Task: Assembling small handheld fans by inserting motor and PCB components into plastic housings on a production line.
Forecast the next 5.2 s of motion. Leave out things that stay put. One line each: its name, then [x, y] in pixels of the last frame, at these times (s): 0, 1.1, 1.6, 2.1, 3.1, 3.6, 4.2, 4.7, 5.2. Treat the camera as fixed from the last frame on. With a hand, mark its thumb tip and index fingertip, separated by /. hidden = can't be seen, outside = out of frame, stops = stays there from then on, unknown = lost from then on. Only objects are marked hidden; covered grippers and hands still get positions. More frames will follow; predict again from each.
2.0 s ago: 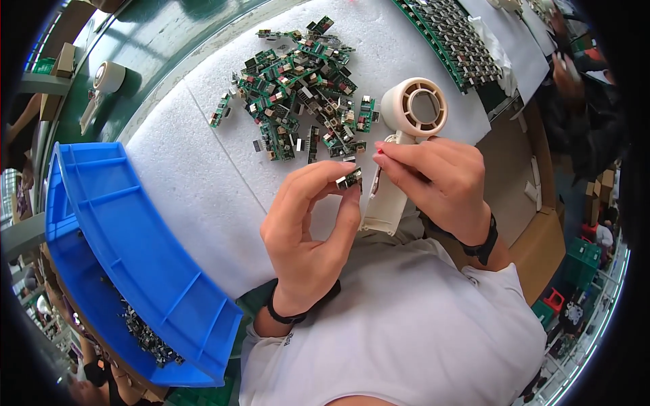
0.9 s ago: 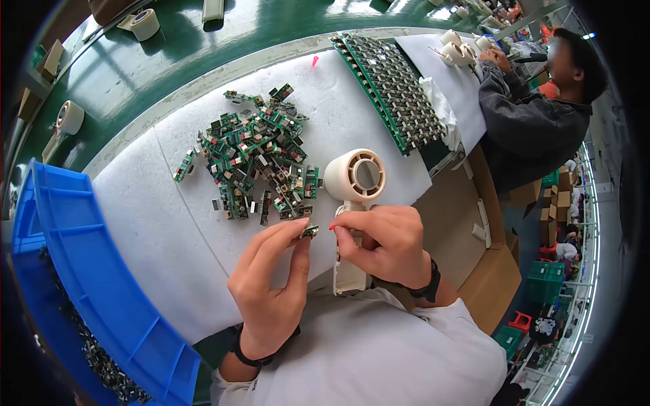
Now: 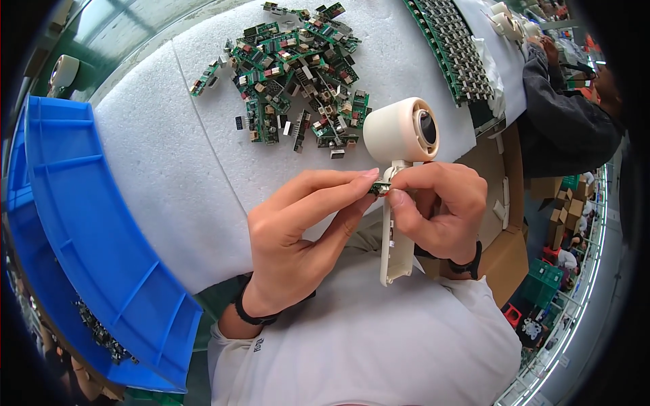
cream handheld fan housing: [400, 171] [391, 173] [388, 175] [388, 175] [396, 176] [484, 45] [92, 58] stops
small green circuit board: [380, 188] [373, 189] [364, 186] [375, 190] [389, 212] outside hidden hidden hidden
left hand: [349, 206]/[369, 178] [350, 208]/[366, 179] [345, 207]/[358, 174] [350, 208]/[366, 181] [354, 233]/[378, 213] [294, 301]/[198, 264] [233, 328]/[197, 335] [230, 355]/[207, 382] [270, 383]/outside
right hand: [396, 193]/[394, 188] [395, 210]/[390, 208] [380, 203]/[388, 183] [390, 201]/[393, 188] [397, 219]/[424, 195] unknown

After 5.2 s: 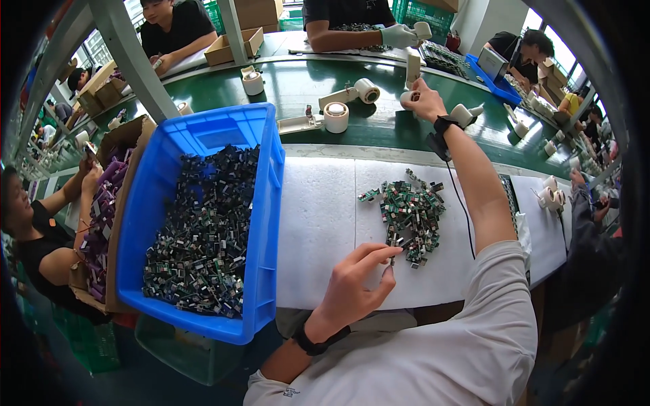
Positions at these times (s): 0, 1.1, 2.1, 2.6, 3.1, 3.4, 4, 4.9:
cream handheld fan housing: [411, 85] [454, 230] [454, 224] [459, 238] [456, 237] [452, 237] [451, 238] [462, 231]
small green circuit board: [392, 260] hidden [429, 249] [430, 251] [429, 256] [430, 252] [436, 262] [443, 258]
left hand: [390, 265]/[401, 252] [425, 273]/[440, 260] [427, 259]/[429, 241] [432, 259]/[431, 244] [429, 260]/[434, 246] [426, 262]/[434, 243] [423, 266]/[435, 257] [431, 264]/[442, 252]
right hand: [405, 104]/[415, 87] [445, 260]/[441, 246] [439, 252]/[442, 243] [439, 264]/[442, 250] [440, 262]/[439, 255] [437, 261]/[438, 256] [438, 266]/[440, 258] [444, 266]/[447, 256]

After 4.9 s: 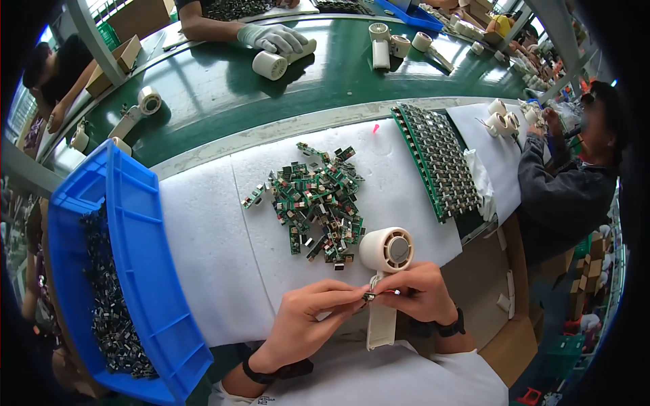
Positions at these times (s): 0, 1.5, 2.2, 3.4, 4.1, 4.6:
cream handheld fan housing: [385, 274] [370, 270] [367, 276] [388, 273] [201, 100] [147, 100]
small green circuit board: [369, 296] [357, 282] [357, 286] [370, 286] hidden hidden
cream handheld fan housing: [380, 45] [380, 45] [380, 45] [380, 45] [380, 45] [282, 58]
left hand: [352, 308]/[364, 290] [344, 294]/[353, 275] [344, 294]/[352, 279] [354, 298]/[367, 281] [270, 312]/[254, 287] [266, 299]/[256, 278]
right hand: [375, 302]/[375, 292] [374, 293]/[367, 288] [369, 286]/[364, 279] [400, 257]/[403, 225] [244, 74]/[271, 75] [271, 69]/[296, 58]

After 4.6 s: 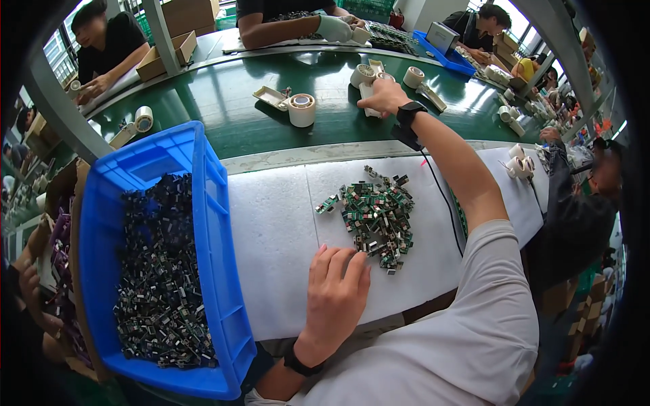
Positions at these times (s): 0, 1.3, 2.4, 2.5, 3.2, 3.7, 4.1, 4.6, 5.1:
cream handheld fan housing: [370, 95] [330, 73] [324, 70] stops
cream handheld fan housing: [365, 73] [365, 73] [398, 83] [401, 82] [460, 262] [446, 257] [459, 254] [450, 247] [475, 253]
small green circuit board: hidden hidden hidden hidden [364, 255] [362, 247] [364, 243] [376, 251] [404, 272]
left hand: [364, 271]/[364, 251] [388, 265]/[392, 243] [374, 256]/[380, 246] [372, 256]/[378, 247] [363, 266]/[367, 254] [360, 262]/[365, 253] [365, 260]/[370, 249] [372, 263]/[379, 247] [401, 279]/[408, 268]
right hand: [358, 102]/[374, 96] [340, 90]/[336, 90] [394, 98]/[402, 80] [403, 105]/[410, 83] [498, 239]/[473, 246] [472, 221]/[449, 237] [486, 238]/[464, 238] [468, 249]/[451, 231] [475, 258]/[474, 237]

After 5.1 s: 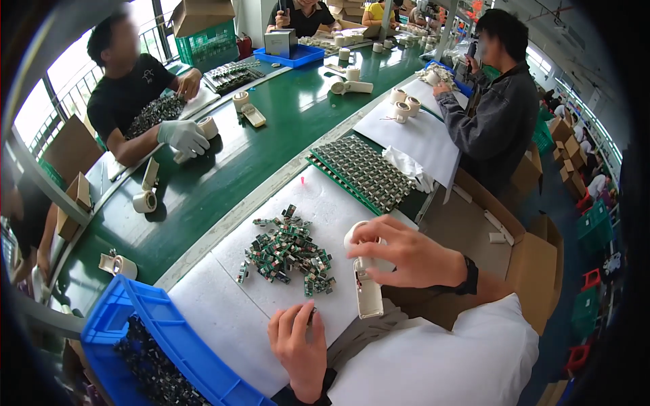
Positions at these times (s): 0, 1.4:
cream handheld fan housing: [365, 268] [353, 233]
small green circuit board: [312, 316] [355, 278]
left hand: [315, 321]/[311, 312] [356, 285]/[355, 267]
right hand: [371, 268]/[351, 259] [347, 258]/[342, 249]

